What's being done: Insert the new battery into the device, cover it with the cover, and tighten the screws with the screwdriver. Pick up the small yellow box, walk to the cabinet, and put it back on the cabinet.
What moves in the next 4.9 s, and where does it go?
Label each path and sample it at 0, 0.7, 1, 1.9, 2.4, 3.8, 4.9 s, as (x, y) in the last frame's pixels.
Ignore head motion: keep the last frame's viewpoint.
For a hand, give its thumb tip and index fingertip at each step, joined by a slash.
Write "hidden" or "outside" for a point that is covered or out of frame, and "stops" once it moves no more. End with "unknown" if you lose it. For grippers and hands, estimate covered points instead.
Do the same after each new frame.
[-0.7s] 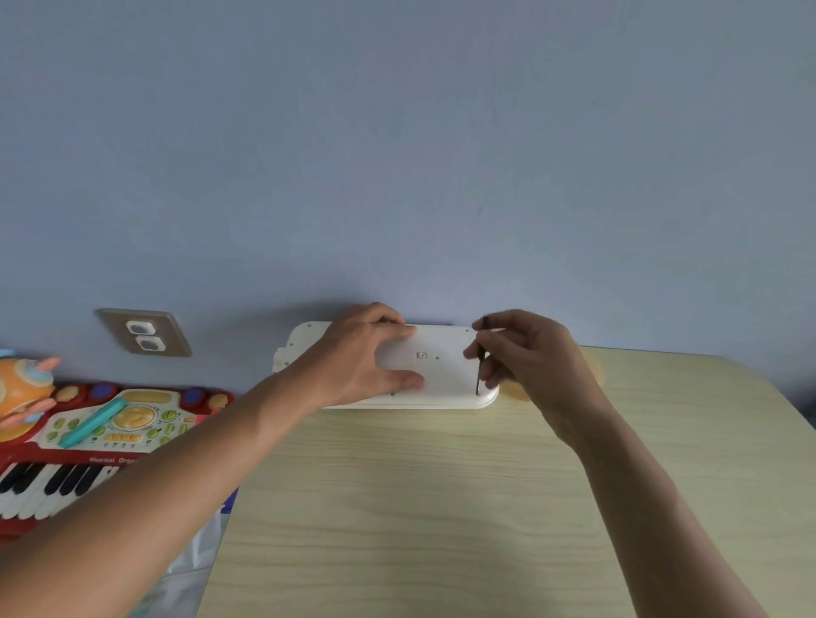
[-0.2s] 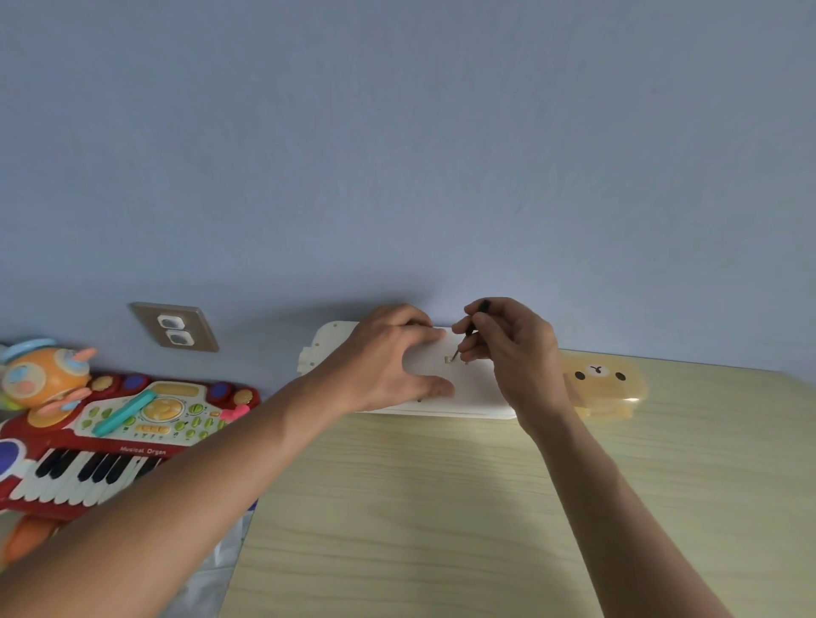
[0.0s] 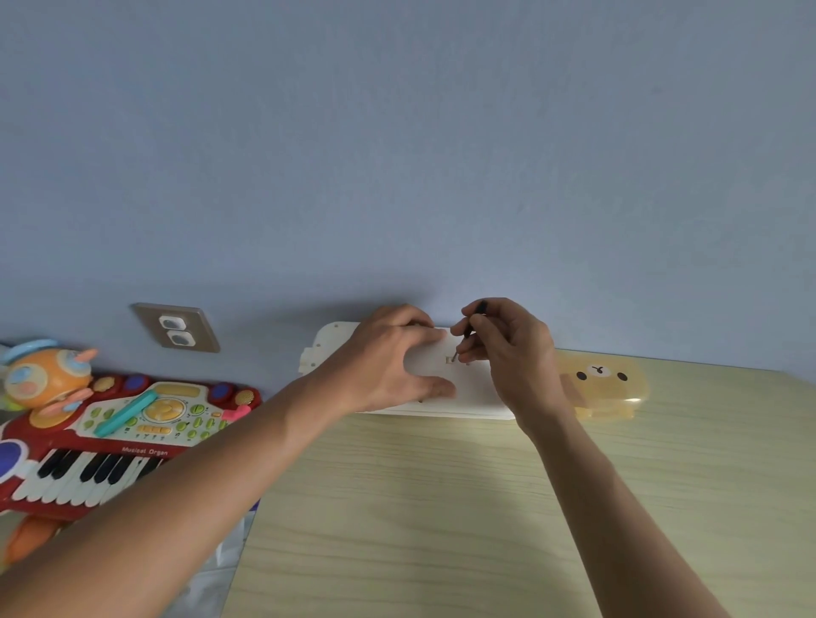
small black screwdriver: (468, 333) (457, 339) (456, 338) (460, 336) (523, 327) hidden hidden
left hand: (457, 389)/(444, 330) (473, 314)/(470, 311) (479, 318)/(473, 310) (474, 316)/(489, 303) (519, 320)/(524, 289) unknown
right hand: (481, 322)/(465, 320) (450, 325)/(453, 326) (450, 325)/(459, 337) (457, 328)/(452, 334) (528, 319)/(508, 319) unknown

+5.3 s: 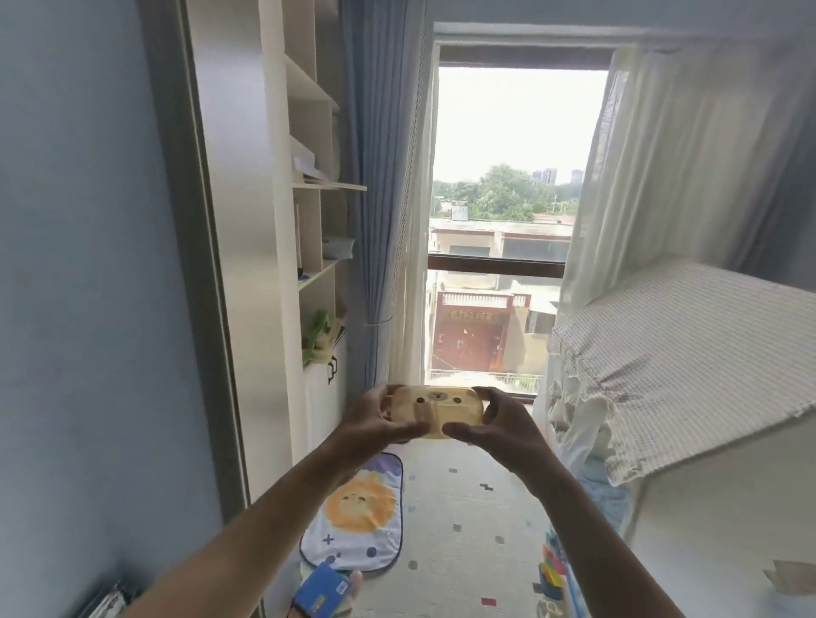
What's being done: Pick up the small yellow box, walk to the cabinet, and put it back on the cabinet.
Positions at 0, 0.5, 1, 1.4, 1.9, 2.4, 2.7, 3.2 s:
small black screwdriver: (491, 409) (466, 309) (430, 268) (404, 251) (365, 241) (335, 247) (328, 250) (326, 255)
small yellow bear-face box: (437, 412) (436, 311) (411, 271) (388, 256) (356, 247) (330, 252) (324, 255) (323, 257)
left hand: (431, 430)/(411, 393) (431, 319)/(419, 305) (415, 271)/(396, 269) (392, 258)/(373, 253) (365, 248)/(343, 247) (337, 255)/(326, 253) (331, 256)/(314, 256) (331, 257)/(320, 261)
right hand: (444, 433)/(464, 399) (441, 316)/(451, 303) (416, 275)/(418, 267) (394, 258)/(393, 254) (362, 247)/(357, 244) (336, 255)/(328, 252) (333, 257)/(322, 258) (329, 258)/(320, 257)

